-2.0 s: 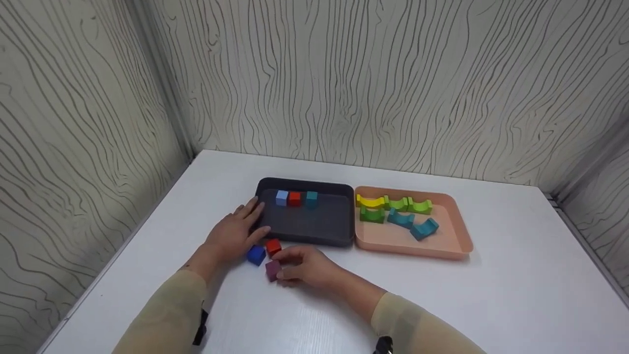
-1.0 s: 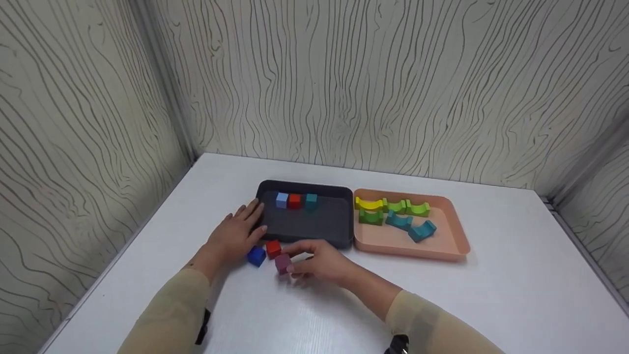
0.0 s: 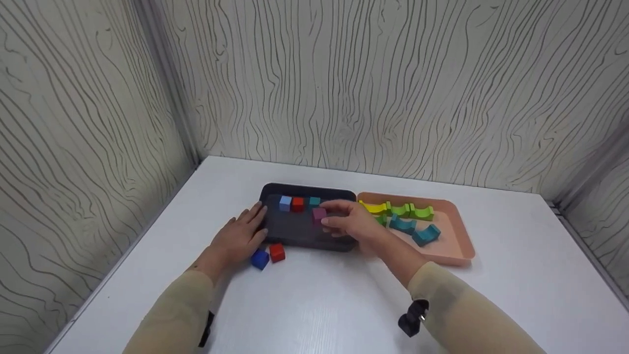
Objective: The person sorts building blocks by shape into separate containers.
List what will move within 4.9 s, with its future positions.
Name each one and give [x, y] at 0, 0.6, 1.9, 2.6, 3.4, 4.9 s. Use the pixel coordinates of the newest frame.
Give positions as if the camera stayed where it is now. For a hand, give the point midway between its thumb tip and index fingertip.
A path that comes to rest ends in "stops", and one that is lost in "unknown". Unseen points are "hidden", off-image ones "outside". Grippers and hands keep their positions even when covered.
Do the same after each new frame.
right hand: [328, 222] [324, 213] [320, 222] [320, 222] [323, 212] [296, 258]

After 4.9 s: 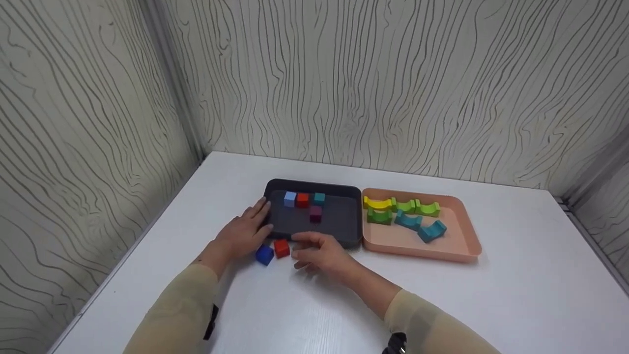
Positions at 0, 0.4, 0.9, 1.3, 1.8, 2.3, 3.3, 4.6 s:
red cube block: [282, 248] [281, 246] [282, 247] [282, 250] [282, 253] [281, 255] [284, 255] [319, 212]
right hand: [301, 254] [293, 253] [290, 255] [290, 258] [290, 259] [290, 259] [291, 263] [327, 217]

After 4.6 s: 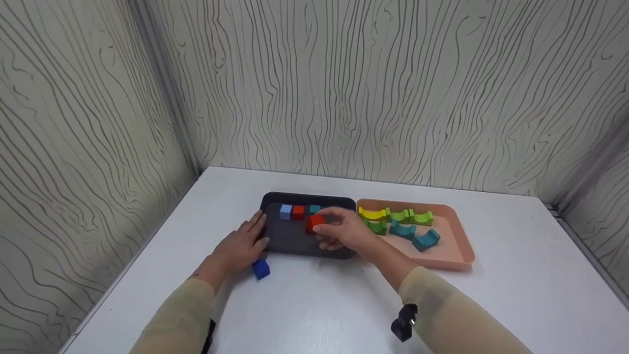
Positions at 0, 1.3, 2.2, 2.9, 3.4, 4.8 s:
red cube block: [314, 224] [329, 209] [326, 211] stops
right hand: [322, 229] [335, 215] [333, 219] [337, 213] [341, 207] [292, 253]

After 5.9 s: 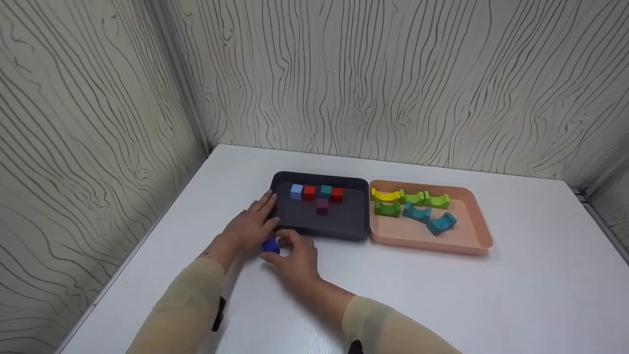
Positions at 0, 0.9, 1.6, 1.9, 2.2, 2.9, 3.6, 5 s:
dark blue cube block: [270, 246] [271, 246] [281, 245] [292, 222] [299, 204] [295, 210] stops
right hand: [277, 253] [278, 255] [291, 250] [302, 229] [309, 210] [305, 213] stops

